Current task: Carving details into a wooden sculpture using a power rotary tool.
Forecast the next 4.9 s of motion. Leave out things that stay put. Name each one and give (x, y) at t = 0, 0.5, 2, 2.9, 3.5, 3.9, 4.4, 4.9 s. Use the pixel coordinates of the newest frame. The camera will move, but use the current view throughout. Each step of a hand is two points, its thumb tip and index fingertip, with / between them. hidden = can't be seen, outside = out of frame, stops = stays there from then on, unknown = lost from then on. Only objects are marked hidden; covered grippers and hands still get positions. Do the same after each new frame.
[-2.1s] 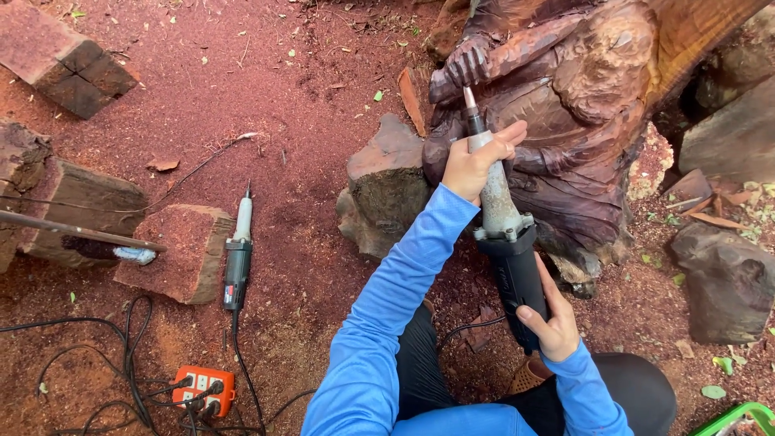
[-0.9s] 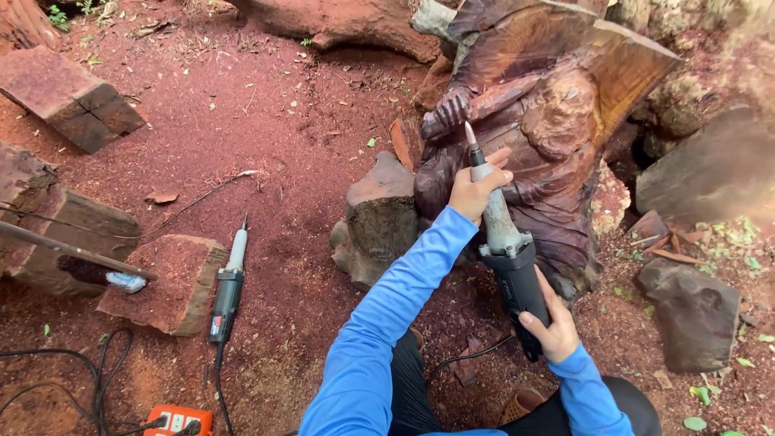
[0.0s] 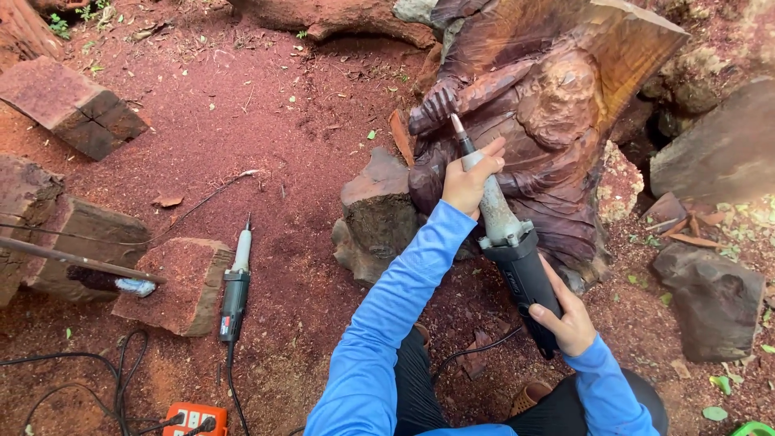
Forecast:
left hand: (497, 165)/(500, 143) (497, 164)/(504, 150) (504, 164)/(508, 159) (514, 152)/(509, 136) (514, 155)/(509, 137) (509, 155)/(509, 141) (515, 150)/(512, 138) (515, 151)/(513, 139)
right hand: (532, 312)/(538, 262) (527, 313)/(534, 263) (517, 307)/(533, 256) (508, 299)/(521, 255) (514, 296)/(527, 251) (517, 296)/(532, 245) (519, 298)/(531, 252) (516, 303)/(529, 258)

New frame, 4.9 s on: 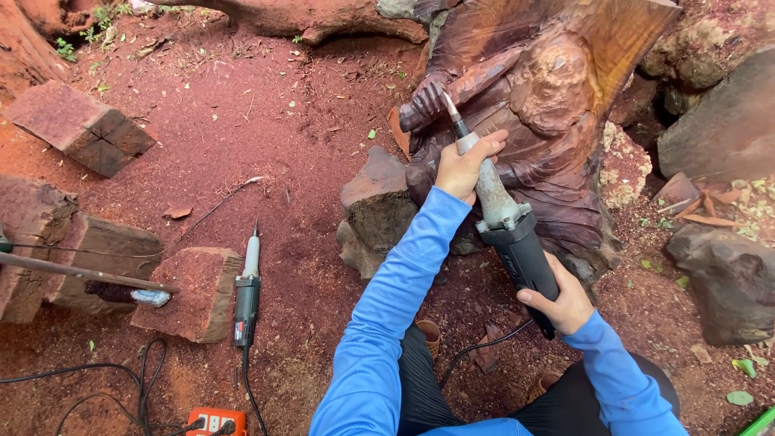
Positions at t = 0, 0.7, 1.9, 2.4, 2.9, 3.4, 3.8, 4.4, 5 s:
large black and silver rotary grinder: (504, 219) (551, 211) (529, 224) (461, 245) (459, 245) (461, 244) (487, 242) (505, 222) (512, 220)
left hand: (500, 143)/(498, 131) (524, 152)/(528, 126) (516, 149)/(520, 134) (472, 168)/(483, 146) (470, 171)/(485, 141) (470, 170)/(481, 161) (499, 164)/(501, 138) (500, 140)/(493, 122) (503, 139)/(492, 120)
right hand: (513, 296)/(525, 250) (585, 280)/(594, 220) (553, 318)/(561, 265) (453, 346)/(457, 300) (448, 347)/(456, 302) (446, 345)/(457, 300) (483, 337)/(494, 286) (510, 312)/(529, 262) (521, 303)/(537, 255)

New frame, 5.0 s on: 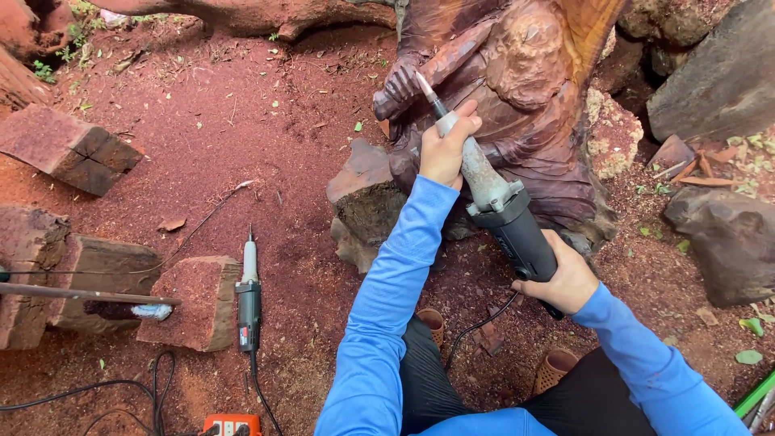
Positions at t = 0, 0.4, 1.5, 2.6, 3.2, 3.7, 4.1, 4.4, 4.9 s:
large black and silver rotary grinder: (495, 201) (502, 189) (510, 174) (512, 160) (508, 171) (505, 180) (502, 183) stops
left hand: (479, 119)/(468, 101) (477, 114)/(465, 99) (471, 103)/(462, 109) (474, 93)/(452, 105) (478, 105)/(461, 112) (477, 109)/(458, 114) (475, 112)/(457, 112) (480, 115)/(463, 113) (477, 115)/(456, 107)
right hand: (511, 283)/(524, 234) (525, 271)/(536, 218) (551, 250)/(550, 199) (562, 240)/(563, 188) (548, 251)/(554, 198) (538, 258)/(546, 209) (536, 262)/(544, 211) (526, 268)/(537, 218) (529, 265)/(539, 217)

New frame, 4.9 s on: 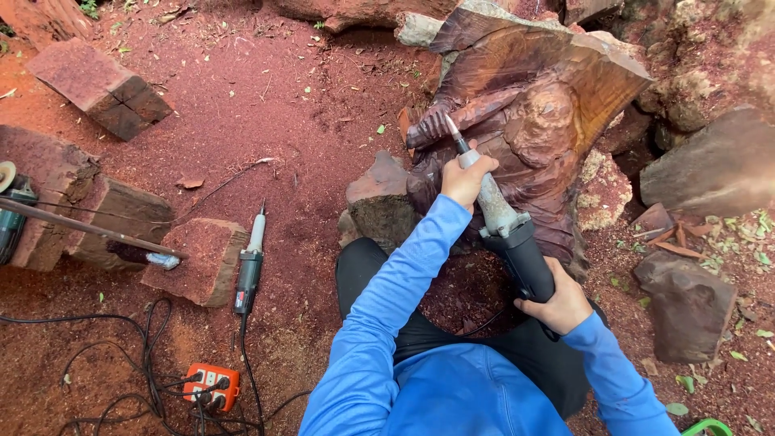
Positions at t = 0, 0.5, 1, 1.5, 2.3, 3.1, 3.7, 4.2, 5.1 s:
large black and silver rotary grinder: (505, 228) (517, 215) (514, 222) (515, 224) (515, 227) (510, 219) (507, 218) (511, 221) (546, 190)
left hand: (499, 159)/(482, 145) (505, 147)/(488, 146) (506, 152)/(488, 149) (509, 152)/(490, 151) (508, 156)/(484, 137) (496, 153)/(477, 135) (497, 152)/(479, 135) (506, 151)/(488, 138) (492, 126)/(496, 124)
right hand: (515, 301)/(533, 260) (531, 299)/(548, 251) (528, 303)/(542, 257) (531, 305)/(542, 260) (522, 302)/(536, 259) (522, 296)/(530, 252) (518, 295)/(526, 252) (515, 305)/(525, 260) (640, 294)/(640, 230)

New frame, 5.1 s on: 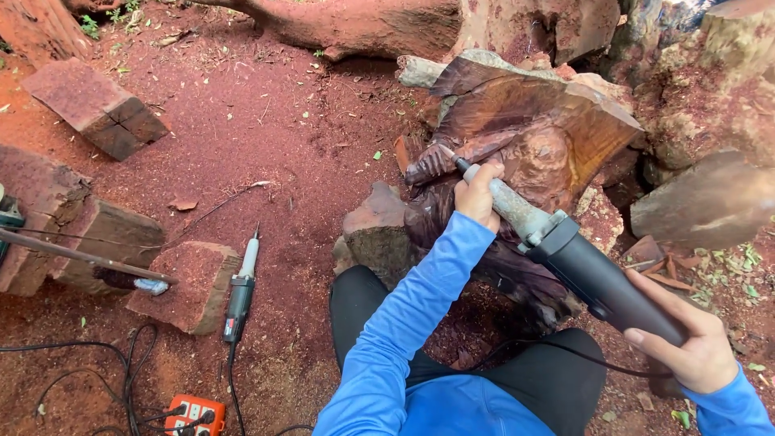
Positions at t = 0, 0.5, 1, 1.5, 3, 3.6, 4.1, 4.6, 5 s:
large black and silver rotary grinder: (544, 234) (538, 267) (483, 291) (475, 275) (501, 265) (491, 267) (517, 259) (515, 256) (507, 259)
left hand: (492, 167)/(495, 165) (510, 191)/(508, 186) (463, 231)/(465, 205) (451, 211)/(460, 200) (449, 202)/(460, 182) (440, 202)/(437, 206) (458, 203)/(461, 177) (461, 205)/(463, 183) (455, 208)/(462, 196)
right hand: (636, 343)/(635, 279) (587, 383)/(604, 318) (523, 382)/(533, 331) (519, 367)/(527, 314) (574, 383)/(580, 311) (570, 393)/(574, 314) (610, 358)/(604, 295) (598, 336)/(589, 281) (588, 350)/(584, 290)

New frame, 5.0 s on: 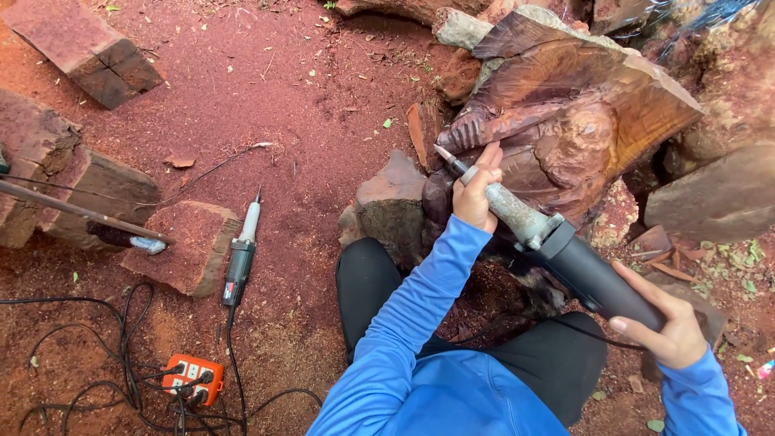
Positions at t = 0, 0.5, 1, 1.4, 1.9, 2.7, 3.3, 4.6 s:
large black and silver rotary grinder: (542, 235) (506, 262) (509, 259) (509, 257) (513, 256) (533, 241) (537, 236) (482, 285)
left hand: (493, 178)/(502, 165) (477, 182)/(496, 159) (482, 180)/(494, 175) (478, 182)/(490, 150) (483, 177)/(497, 166) (498, 175)/(501, 175) (502, 173)/(506, 172) (476, 212)/(482, 206)
right hand: (617, 330)/(619, 271) (543, 395)/(570, 327) (541, 381)/(568, 322) (549, 377)/(570, 316) (555, 380)/(577, 321) (592, 328)/(589, 274) (600, 318)/(594, 267) (498, 390)/(525, 333)

